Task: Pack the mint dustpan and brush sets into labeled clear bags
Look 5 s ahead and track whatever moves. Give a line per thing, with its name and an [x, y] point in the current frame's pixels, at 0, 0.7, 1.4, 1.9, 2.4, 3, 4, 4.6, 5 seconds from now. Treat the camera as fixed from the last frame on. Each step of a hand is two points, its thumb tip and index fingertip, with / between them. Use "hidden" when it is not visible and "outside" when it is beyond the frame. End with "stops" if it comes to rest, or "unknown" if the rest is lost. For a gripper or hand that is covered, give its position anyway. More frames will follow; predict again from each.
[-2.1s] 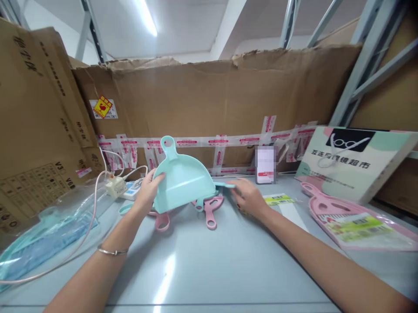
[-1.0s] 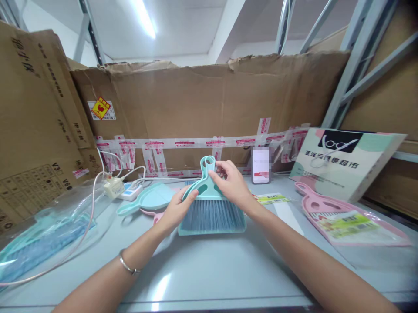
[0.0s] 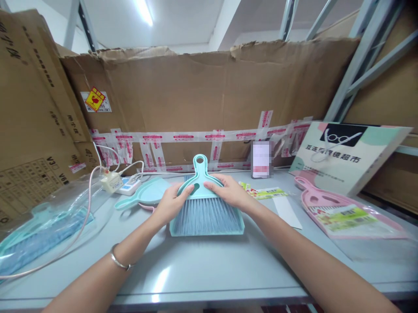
mint dustpan: [206, 203] [200, 200] [196, 195] [196, 194] [194, 189] [197, 190] [211, 191] [231, 179] [227, 184]
mint brush with blue bristles: [205, 200] [200, 198] [195, 193] [195, 192] [193, 186] [196, 187] [209, 186] [229, 175] [225, 180]
yellow-green label card: [268, 192] [268, 192] [261, 185] [258, 182] [203, 198] [205, 196] [215, 192] [242, 177] [238, 181]
clear plastic bag: hidden hidden hidden hidden hidden hidden hidden [157, 189] [171, 200]
left hand: [194, 186]/[196, 190] [189, 183]/[193, 184] [186, 179]/[188, 182] [186, 179]/[187, 182] [183, 179]/[184, 182] [197, 194]/[191, 185] unknown

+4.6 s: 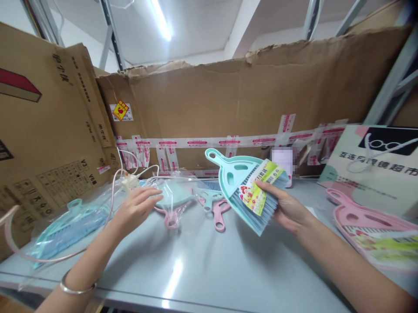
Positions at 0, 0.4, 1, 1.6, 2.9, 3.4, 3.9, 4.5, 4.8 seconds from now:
mint dustpan: [247, 187] [243, 192] [232, 207] [234, 207] [212, 215] [215, 213] [211, 205] [211, 194] [210, 190]
mint brush with blue bristles: [245, 183] [241, 188] [229, 203] [231, 200] [211, 209] [213, 207] [210, 201] [210, 190] [208, 186]
yellow-green label card: [259, 186] [255, 190] [241, 206] [237, 210] [210, 218] [213, 212] [212, 203] [213, 193] [213, 191]
clear plastic bag: [171, 193] [184, 204] [193, 171] [216, 179] [208, 198] [213, 205] [211, 201] stops
left hand: [152, 199]/[162, 198] [183, 220]/[184, 211] [185, 179]/[185, 183] [219, 195]/[218, 197] [199, 219]/[195, 204] [197, 206]/[198, 205] [195, 206]/[193, 202] [195, 206]/[193, 203] [201, 237]/[191, 190]
right hand: [253, 183]/[249, 177] [249, 186]/[244, 182] [238, 199]/[232, 194] [235, 201]/[233, 192] [226, 209]/[222, 203] [229, 206]/[228, 202] [231, 218]/[220, 203] [231, 201]/[235, 210] [234, 199]/[238, 208]

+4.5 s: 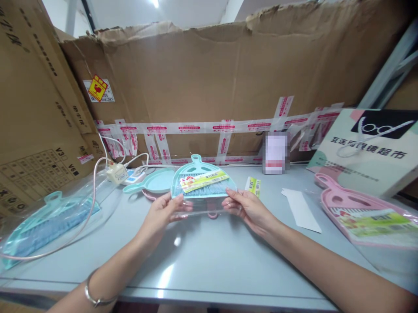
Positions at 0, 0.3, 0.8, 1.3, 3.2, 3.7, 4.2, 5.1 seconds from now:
mint dustpan: [202, 182] [200, 178] [197, 180] [198, 177] hidden [347, 202] stops
mint brush with blue bristles: [201, 177] [198, 173] [196, 175] [197, 175] hidden [343, 198] stops
yellow-green label card: [204, 181] [203, 179] [200, 186] [204, 191] hidden [361, 210] stops
clear plastic bag: [203, 184] [203, 187] [200, 183] [199, 180] hidden [351, 206] stops
mint dustpan: [157, 181] [157, 181] [157, 181] [157, 181] [157, 181] [157, 181] [155, 179] [205, 182]
left hand: [185, 195]/[183, 192] [191, 228]/[180, 178] [179, 193]/[174, 198] [183, 195]/[158, 170] [188, 203]/[190, 189] [193, 208]/[196, 199] [188, 188]/[185, 180] [178, 192]/[186, 201]
right hand: [224, 188]/[227, 198] [227, 186]/[230, 196] [222, 234]/[220, 180] [224, 191]/[242, 164] unknown

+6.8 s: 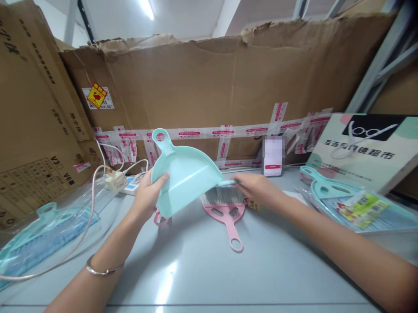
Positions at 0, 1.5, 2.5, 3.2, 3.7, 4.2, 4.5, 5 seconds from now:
mint dustpan: [184, 177] [222, 218] [202, 223] [197, 184] [207, 187] [211, 192] [211, 192] [201, 185]
mint brush with blue bristles: hidden [220, 211] [202, 216] [197, 180] [207, 182] [210, 187] [210, 188] [201, 182]
yellow-green label card: [251, 203] [251, 203] [251, 203] [251, 203] [251, 203] [272, 204] [273, 205] [246, 166]
pink brush with white bristles: hidden [237, 257] [237, 257] [246, 227] [229, 223] [232, 224] stops
left hand: [171, 173]/[167, 170] [211, 202]/[208, 194] [198, 183]/[196, 194] [189, 182]/[186, 180] [194, 183]/[190, 182] [198, 188]/[196, 187] [199, 189]/[196, 187] [193, 184]/[190, 180]

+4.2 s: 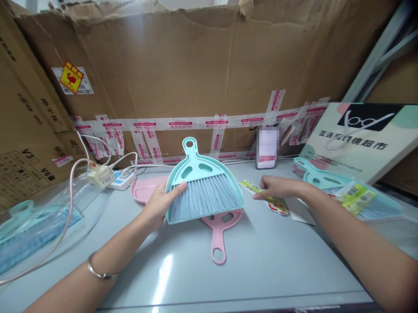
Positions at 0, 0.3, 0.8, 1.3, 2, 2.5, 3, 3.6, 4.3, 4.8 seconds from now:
mint dustpan: [202, 186] [202, 186] [192, 179] [192, 181] [197, 182] [193, 179] [208, 183] [215, 181] [250, 152] [242, 161]
mint brush with blue bristles: [201, 182] [201, 182] [191, 176] [191, 178] [196, 178] [191, 174] [206, 177] [213, 175] [248, 148] [240, 156]
yellow-green label card: [265, 197] [266, 198] [239, 158] [214, 176] [207, 184] [197, 179] [209, 187] [223, 187] [262, 156] [254, 163]
clear plastic bag: hidden hidden hidden hidden hidden hidden hidden [35, 207] [155, 200] [165, 194]
left hand: [188, 182]/[186, 181] [188, 183]/[187, 181] [183, 178]/[181, 174] [176, 173]/[187, 172] [186, 179]/[189, 176] [188, 180]/[184, 176] [198, 189]/[196, 182] [42, 125]/[80, 137] [183, 210]/[178, 217] [163, 211]/[169, 197]
right hand: [253, 197]/[262, 191] [255, 198]/[258, 186] [260, 156]/[244, 150] [243, 200]/[213, 158] [204, 212]/[204, 174] [221, 183]/[223, 175] [216, 185]/[215, 177] [224, 183]/[223, 174] [257, 157]/[261, 145] [251, 162]/[252, 151]

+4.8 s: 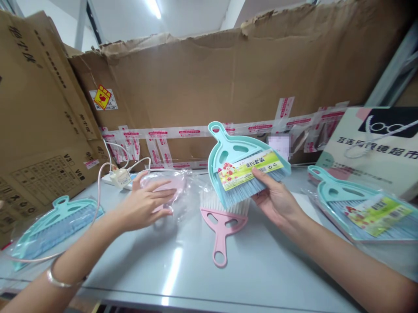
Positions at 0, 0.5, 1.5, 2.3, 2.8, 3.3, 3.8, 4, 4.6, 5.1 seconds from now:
mint dustpan: [245, 168] [233, 178] [226, 193] [224, 194] [233, 180] [226, 185] [213, 184] [214, 187] [212, 180] [213, 177]
mint brush with blue bristles: [243, 163] [230, 174] [224, 187] [221, 187] [231, 176] [223, 180] [212, 178] [212, 182] [211, 175] [211, 172]
yellow-green label card: [250, 170] [240, 178] [229, 192] [235, 190] [236, 186] [230, 194] [216, 189] [216, 191] [214, 184] [214, 176]
clear plastic bag: [173, 196] [170, 192] [187, 168] [207, 172] [221, 164] [216, 166] [207, 169] [212, 176] stops
left hand: [170, 210]/[177, 198] [155, 190]/[164, 177] [198, 184]/[204, 182] [220, 199]/[230, 190] [208, 191]/[208, 176] [212, 187]/[207, 185] [201, 182]/[198, 181] [199, 187]/[198, 184] [203, 196]/[200, 175] [198, 186]/[198, 179]
right hand: [252, 169]/[255, 158] [242, 175]/[240, 167] [232, 186]/[229, 186] [228, 195]/[225, 191] [238, 188]/[238, 176] [233, 192]/[232, 179] [233, 182]/[233, 177] [230, 187]/[225, 186] stops

